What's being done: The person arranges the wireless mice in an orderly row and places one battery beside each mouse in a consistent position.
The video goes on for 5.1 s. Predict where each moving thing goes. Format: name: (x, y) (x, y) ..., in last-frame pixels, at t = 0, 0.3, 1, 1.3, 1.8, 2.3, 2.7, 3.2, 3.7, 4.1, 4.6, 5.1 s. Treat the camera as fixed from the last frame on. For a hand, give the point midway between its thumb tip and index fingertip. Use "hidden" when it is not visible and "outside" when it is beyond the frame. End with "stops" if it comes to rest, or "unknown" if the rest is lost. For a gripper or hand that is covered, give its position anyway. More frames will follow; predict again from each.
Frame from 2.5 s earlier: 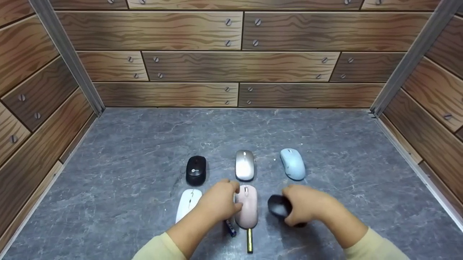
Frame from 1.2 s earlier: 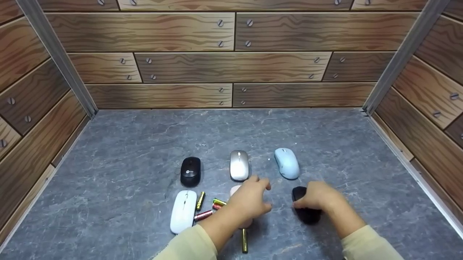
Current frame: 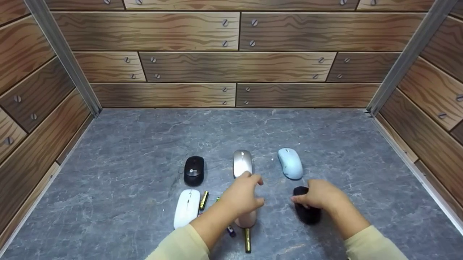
gold and black battery: (247, 240) (247, 240) (247, 240) (247, 240) (246, 235) (248, 237) (250, 238) (253, 242) (254, 241) (257, 237) (274, 190) (293, 161)
left hand: (268, 194) (259, 192) (240, 197) (239, 203) (241, 209) (241, 210) (240, 210) (241, 211) (241, 212) (242, 209) (254, 187) (271, 163)
right hand: (304, 198) (298, 192) (271, 203) (262, 225) (256, 240) (257, 239) (257, 240) (260, 245) (261, 245) (264, 241) (278, 197) (297, 163)

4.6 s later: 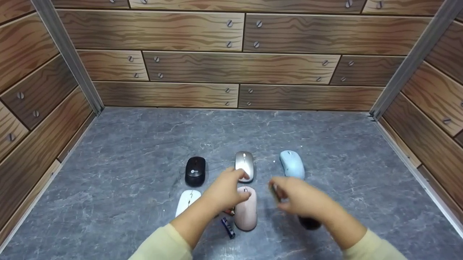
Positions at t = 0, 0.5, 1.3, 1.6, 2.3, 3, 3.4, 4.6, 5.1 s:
gold and black battery: (276, 193) (296, 163) (306, 161) (303, 162) (304, 162) stops
left hand: (255, 189) (273, 165) (278, 161) (276, 162) (274, 162) (263, 162) (250, 168) (221, 198) (219, 199)
right hand: (280, 199) (299, 166) (310, 166) (306, 166) (306, 166) (307, 160) (283, 166) (237, 218) (237, 230)

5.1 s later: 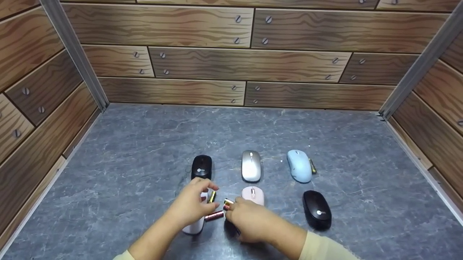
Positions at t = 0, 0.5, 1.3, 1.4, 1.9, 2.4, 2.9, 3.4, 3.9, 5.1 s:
dark blue battery: hidden hidden (236, 218) (239, 213) (256, 181) (269, 159) (267, 166) (264, 168) (263, 167) hidden
left hand: (226, 199) (225, 201) (227, 202) (227, 201) (237, 182) (247, 162) (254, 162) (255, 163) (254, 165) (245, 167)
right hand: (244, 230) (244, 229) (244, 222) (246, 218) (260, 184) (271, 163) (272, 169) (270, 170) (269, 169) (258, 169)

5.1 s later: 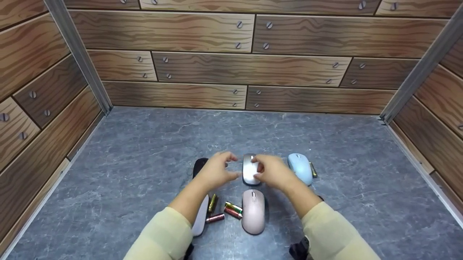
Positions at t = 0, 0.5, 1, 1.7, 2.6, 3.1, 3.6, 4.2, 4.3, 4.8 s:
red battery: (215, 218) (215, 218) (215, 218) (212, 218) (217, 225) (220, 230) (222, 222) (219, 180) (219, 176) (218, 169)
left hand: (246, 170) (238, 183) (224, 197) (219, 200) (217, 199) (218, 200) (217, 200) (213, 182) (212, 179) (210, 175)
right hand: (259, 172) (244, 183) (236, 195) (221, 217) (225, 228) (231, 234) (232, 225) (226, 185) (226, 180) (225, 175)

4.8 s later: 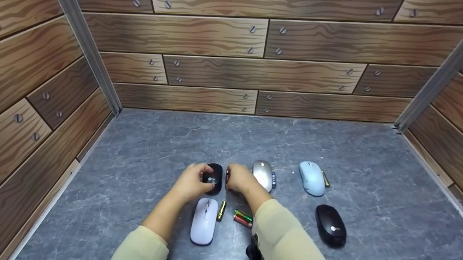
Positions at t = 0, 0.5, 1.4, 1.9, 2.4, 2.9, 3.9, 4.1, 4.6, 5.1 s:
gold and black battery: (221, 211) (221, 211) (221, 211) (221, 211) (221, 212) (222, 211) (218, 226) (218, 226) (218, 227) (219, 231)
left hand: (220, 181) (219, 182) (220, 188) (222, 197) (223, 201) (222, 201) (214, 204) stops
right hand: (234, 182) (231, 182) (238, 187) (238, 201) (231, 213) (232, 213) (226, 227) (225, 226) (230, 228) (246, 222)

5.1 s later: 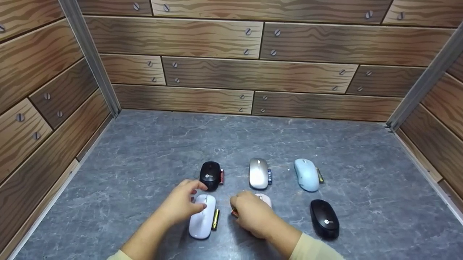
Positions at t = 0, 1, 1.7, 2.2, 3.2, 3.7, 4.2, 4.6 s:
red battery: (235, 214) (232, 224) (234, 220) (253, 205) (277, 210) (275, 213) stops
left hand: (214, 199) (216, 199) (218, 200) (236, 199) (251, 204) stops
right hand: (243, 216) (241, 226) (243, 223) (258, 211) (284, 214) stops

